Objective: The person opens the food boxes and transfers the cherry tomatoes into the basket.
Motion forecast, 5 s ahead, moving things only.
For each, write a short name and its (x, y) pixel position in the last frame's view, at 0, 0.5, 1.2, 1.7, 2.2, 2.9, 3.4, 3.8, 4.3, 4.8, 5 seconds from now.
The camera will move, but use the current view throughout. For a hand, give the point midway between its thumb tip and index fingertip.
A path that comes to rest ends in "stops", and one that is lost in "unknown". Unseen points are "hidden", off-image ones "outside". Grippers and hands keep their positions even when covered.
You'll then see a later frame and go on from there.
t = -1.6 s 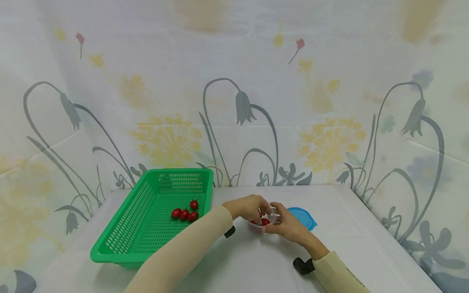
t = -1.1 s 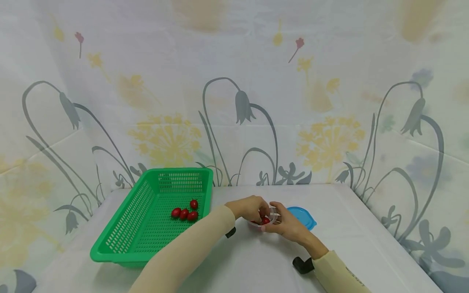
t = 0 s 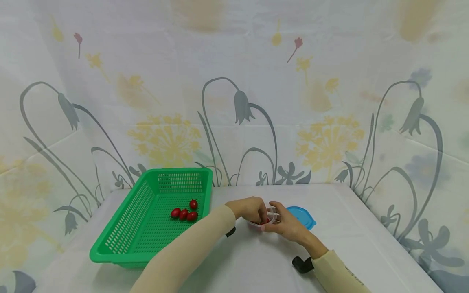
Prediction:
red cherry tomato: hidden hidden hidden hidden hidden (262, 219) (257, 209) (248, 207) (218, 198) (192, 204) (188, 210)
left hand: (264, 223) (265, 224) (262, 219) (266, 224) (265, 225) (264, 222) (259, 209) (250, 207) (221, 198) (196, 204) (192, 211)

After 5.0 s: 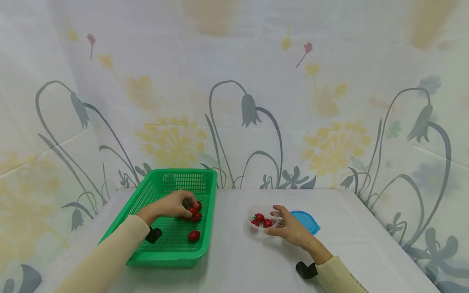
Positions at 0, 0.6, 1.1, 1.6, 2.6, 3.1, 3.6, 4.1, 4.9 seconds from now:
red cherry tomato: (193, 211) (197, 222) stops
left hand: (196, 211) (200, 221) (200, 222) (201, 219) (240, 199) (258, 204) (267, 216) (270, 219) (272, 226)

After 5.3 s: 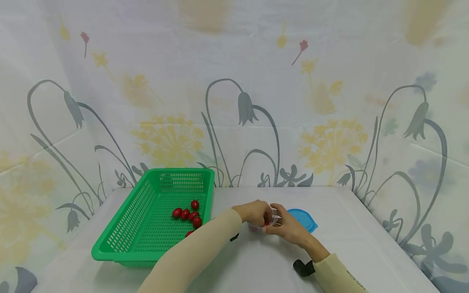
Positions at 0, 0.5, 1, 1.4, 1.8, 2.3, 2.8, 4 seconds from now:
red cherry tomato: (267, 222) (267, 222) (263, 208) (252, 201) (233, 198) (208, 198) (193, 211) (185, 226)
left hand: (269, 226) (270, 223) (266, 210) (256, 202) (237, 200) (212, 199) (198, 211) (193, 221)

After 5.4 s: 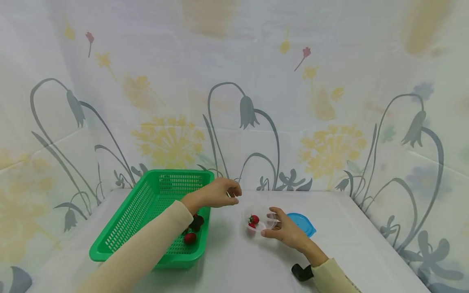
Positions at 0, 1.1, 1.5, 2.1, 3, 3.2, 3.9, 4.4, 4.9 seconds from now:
red cherry tomato: (254, 219) (254, 219) (261, 222) (262, 225) (264, 220) (265, 218) (249, 210) (227, 206) (208, 204)
left hand: (241, 199) (262, 221) (264, 225) (265, 227) (267, 223) (268, 221) (253, 213) (233, 209) (213, 206)

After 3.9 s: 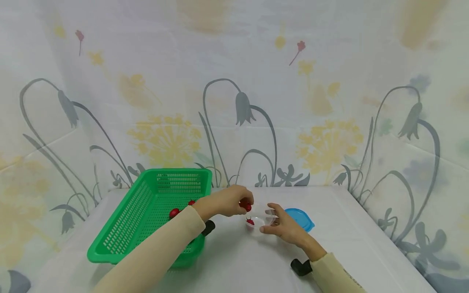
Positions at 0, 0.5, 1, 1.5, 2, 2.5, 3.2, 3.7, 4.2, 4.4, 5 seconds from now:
red cherry tomato: (247, 207) (225, 203) (205, 202) (186, 210) (177, 215) (175, 220) (171, 230) stops
left hand: (251, 209) (231, 206) (210, 204) (192, 211) (181, 216) (179, 219) (180, 217) (194, 208) (219, 200) (230, 199) (256, 209)

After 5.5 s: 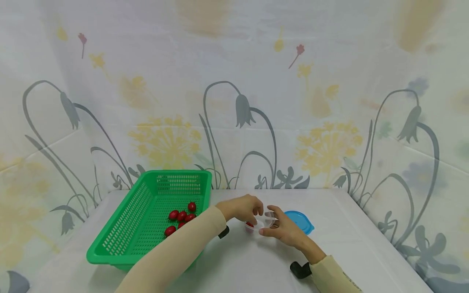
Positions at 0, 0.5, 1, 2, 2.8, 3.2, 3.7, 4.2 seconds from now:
red cherry tomato: (249, 224) hidden hidden (260, 225) (260, 223) (259, 217) (252, 206) (227, 203)
left hand: (260, 220) (259, 222) (258, 222) (265, 226) (265, 226) (263, 220) (258, 209) (234, 206)

